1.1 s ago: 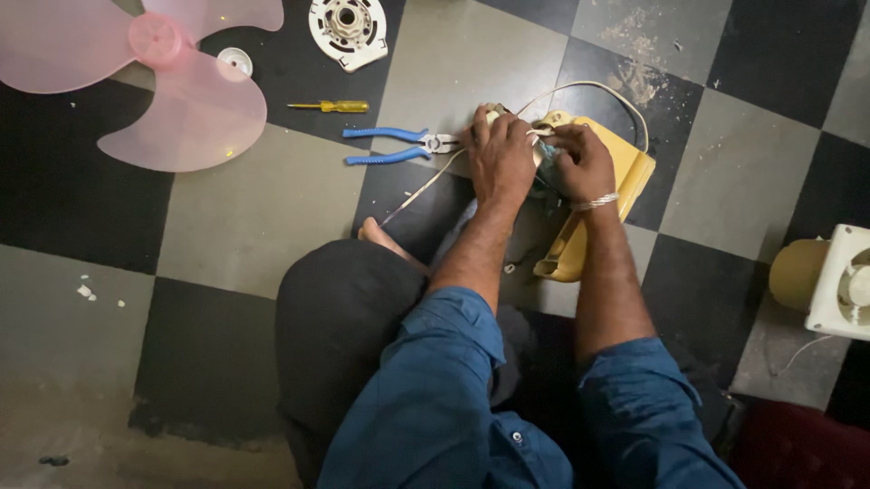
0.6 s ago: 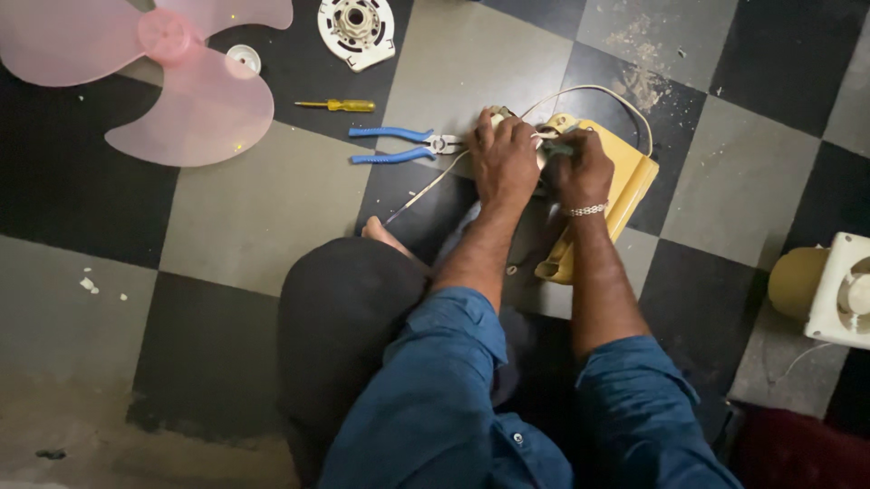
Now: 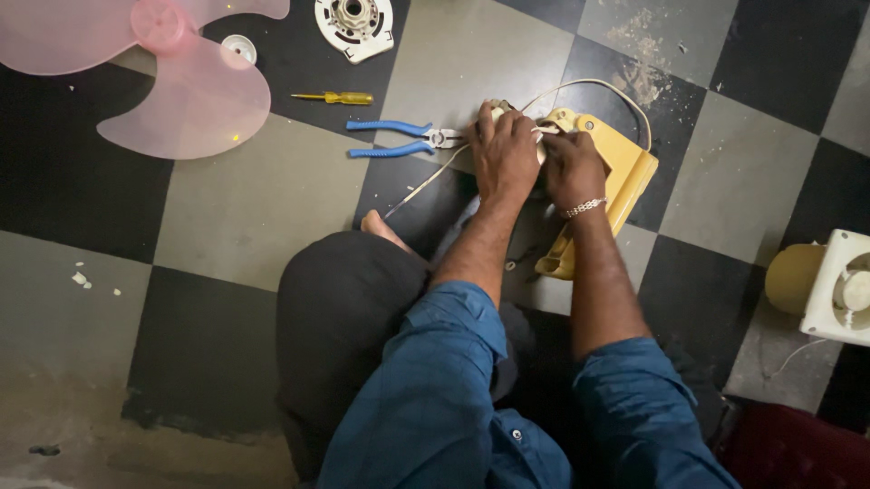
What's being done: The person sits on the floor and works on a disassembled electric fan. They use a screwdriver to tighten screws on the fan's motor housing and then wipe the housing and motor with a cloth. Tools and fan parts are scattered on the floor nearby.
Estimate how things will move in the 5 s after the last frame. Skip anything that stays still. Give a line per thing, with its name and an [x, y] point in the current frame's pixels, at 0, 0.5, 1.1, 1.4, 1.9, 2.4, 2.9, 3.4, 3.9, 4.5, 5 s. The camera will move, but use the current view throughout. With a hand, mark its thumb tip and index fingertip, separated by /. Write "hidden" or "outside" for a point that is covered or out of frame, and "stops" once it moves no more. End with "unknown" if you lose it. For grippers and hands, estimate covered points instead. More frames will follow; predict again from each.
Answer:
fan motor with yellow stand: [582, 162] [581, 162] [580, 164] [582, 163] [582, 163] [579, 161] [582, 157] [579, 158] [580, 158] [577, 162] [589, 190]
blue-green cloth: [552, 154] [550, 149] hidden hidden hidden hidden [549, 166] [549, 165] [549, 165] [678, 161] [566, 190]
left hand: [537, 134]/[527, 125] [539, 135]/[529, 126] [537, 135]/[528, 125] [538, 133]/[528, 124] [536, 136]/[525, 125] [537, 135]/[527, 123] [537, 132]/[528, 124] [537, 131]/[526, 121] [536, 131]/[528, 122] [542, 129]/[533, 116] [561, 119]/[547, 95]
right hand: [552, 158]/[550, 136] [557, 142]/[565, 129] [551, 153]/[550, 138] [551, 156]/[550, 138] [550, 157]/[555, 142] [550, 152]/[548, 141] [552, 140]/[560, 137] [548, 154]/[547, 141] [553, 150]/[552, 138] [716, 165]/[738, 146] [612, 211]/[614, 191]

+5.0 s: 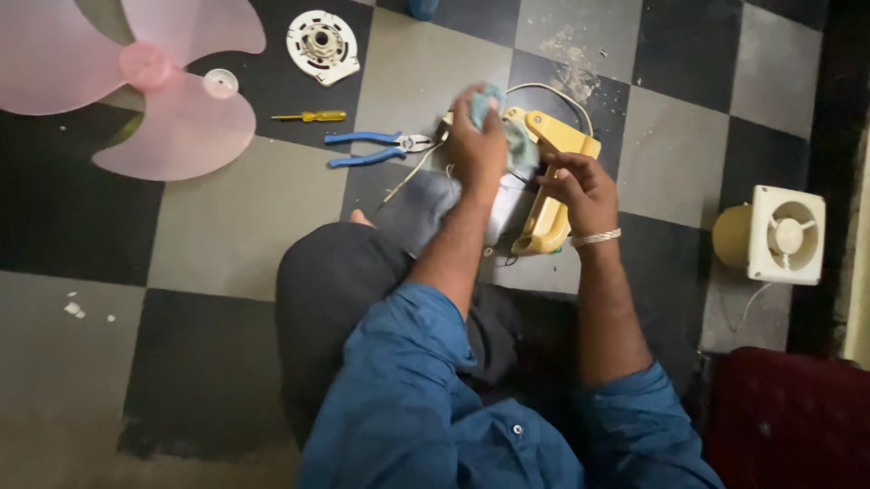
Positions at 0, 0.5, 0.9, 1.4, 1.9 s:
fan motor with yellow stand: [538, 162] [523, 151] [529, 148] [546, 148] [548, 148]
blue-green cloth: [500, 125] [353, 140] [362, 132] stops
left hand: [499, 98]/[483, 83] [425, 108]/[392, 81] [461, 111]/[448, 124] [554, 96]/[549, 54] [555, 178]/[556, 79]
right hand: [562, 175]/[561, 159] [532, 187]/[603, 169] [539, 180]/[580, 165] [545, 167]/[543, 149] [534, 160]/[519, 147]

